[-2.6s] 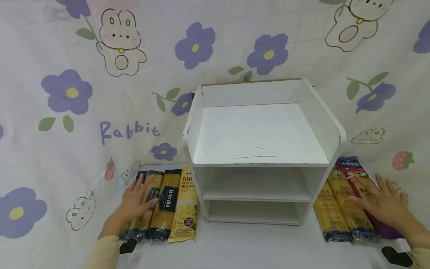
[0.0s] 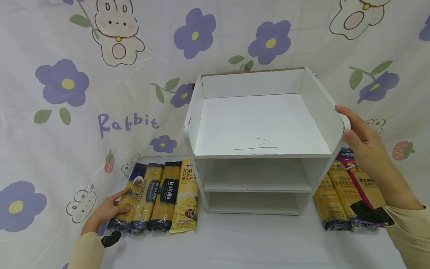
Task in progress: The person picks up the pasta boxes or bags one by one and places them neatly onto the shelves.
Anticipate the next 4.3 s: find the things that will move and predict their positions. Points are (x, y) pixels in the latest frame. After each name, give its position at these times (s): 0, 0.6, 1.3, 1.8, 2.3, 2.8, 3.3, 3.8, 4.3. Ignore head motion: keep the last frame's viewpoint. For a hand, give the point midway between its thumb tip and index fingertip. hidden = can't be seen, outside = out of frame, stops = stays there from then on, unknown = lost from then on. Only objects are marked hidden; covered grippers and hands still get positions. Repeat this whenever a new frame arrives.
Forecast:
blue and yellow Ankara spaghetti bag: (131, 195) (131, 195) (131, 194) (127, 195) (126, 190) (130, 178) (136, 164) (140, 150) (144, 137)
left hand: (142, 193) (143, 193) (143, 192) (139, 191) (138, 186) (141, 177) (147, 167) (150, 157) (152, 149)

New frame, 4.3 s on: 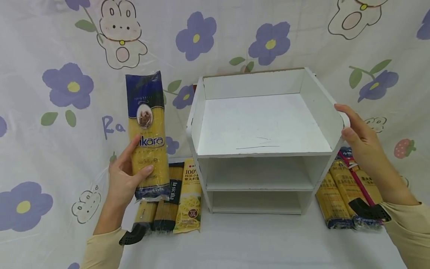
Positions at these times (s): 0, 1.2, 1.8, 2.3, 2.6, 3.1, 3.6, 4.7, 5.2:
blue and yellow Ankara spaghetti bag: (148, 137) (193, 137) (206, 147) (211, 152) (212, 153) (213, 155) (212, 155) (212, 154) (214, 145)
left hand: (155, 149) (195, 151) (207, 160) (213, 165) (214, 164) (214, 162) (212, 160) (213, 170) (211, 161)

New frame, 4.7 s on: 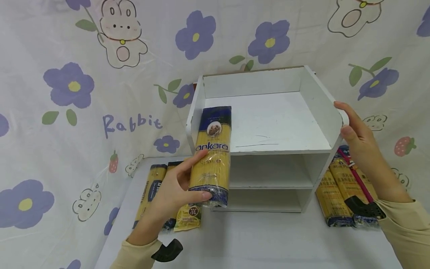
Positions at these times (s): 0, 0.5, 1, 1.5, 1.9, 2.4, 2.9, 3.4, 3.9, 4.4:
blue and yellow Ankara spaghetti bag: (212, 152) (214, 143) (214, 138) (214, 137) (215, 137) (215, 137) (215, 135) (215, 130) stops
left hand: (213, 168) (211, 160) (212, 154) (211, 154) (206, 164) (222, 180) (224, 181) (225, 173) (224, 170) (183, 174)

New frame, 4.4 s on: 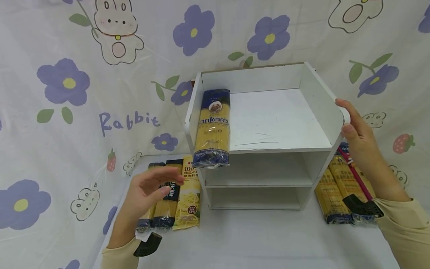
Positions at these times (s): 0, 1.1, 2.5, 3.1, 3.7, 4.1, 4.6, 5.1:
La Sicilia spaghetti bag with navy label: (149, 196) (149, 196) (148, 194) (147, 194) (145, 184) (145, 168) (142, 149) (172, 132)
left hand: (181, 174) (158, 205) (157, 200) (158, 196) (156, 187) (157, 175) (163, 166) (189, 163)

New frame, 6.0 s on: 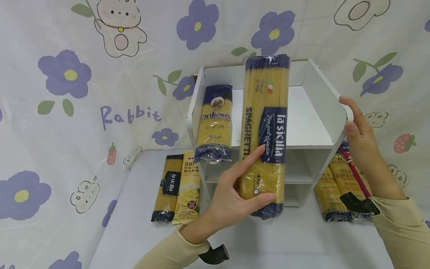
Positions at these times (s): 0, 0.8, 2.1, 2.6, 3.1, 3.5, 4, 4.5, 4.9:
La Sicilia spaghetti bag with navy label: (265, 136) (261, 142) (261, 144) (261, 147) (262, 147) (262, 146) (262, 144) (261, 140) (261, 135)
left hand: (266, 169) (265, 163) (267, 157) (264, 152) (264, 161) (267, 177) (268, 174) (269, 168) (270, 160)

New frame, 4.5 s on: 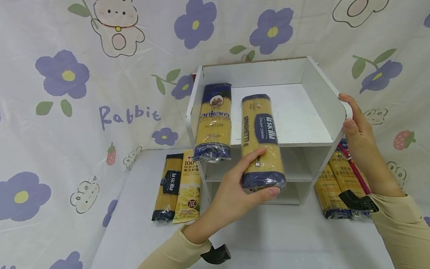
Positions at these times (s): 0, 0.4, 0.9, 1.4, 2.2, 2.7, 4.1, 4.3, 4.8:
La Sicilia spaghetti bag with navy label: (261, 138) (261, 133) (260, 129) (260, 130) (260, 129) (259, 120) stops
left hand: (268, 166) (269, 158) (268, 153) (268, 165) (276, 177) (276, 165) (227, 205) (204, 193) (172, 185)

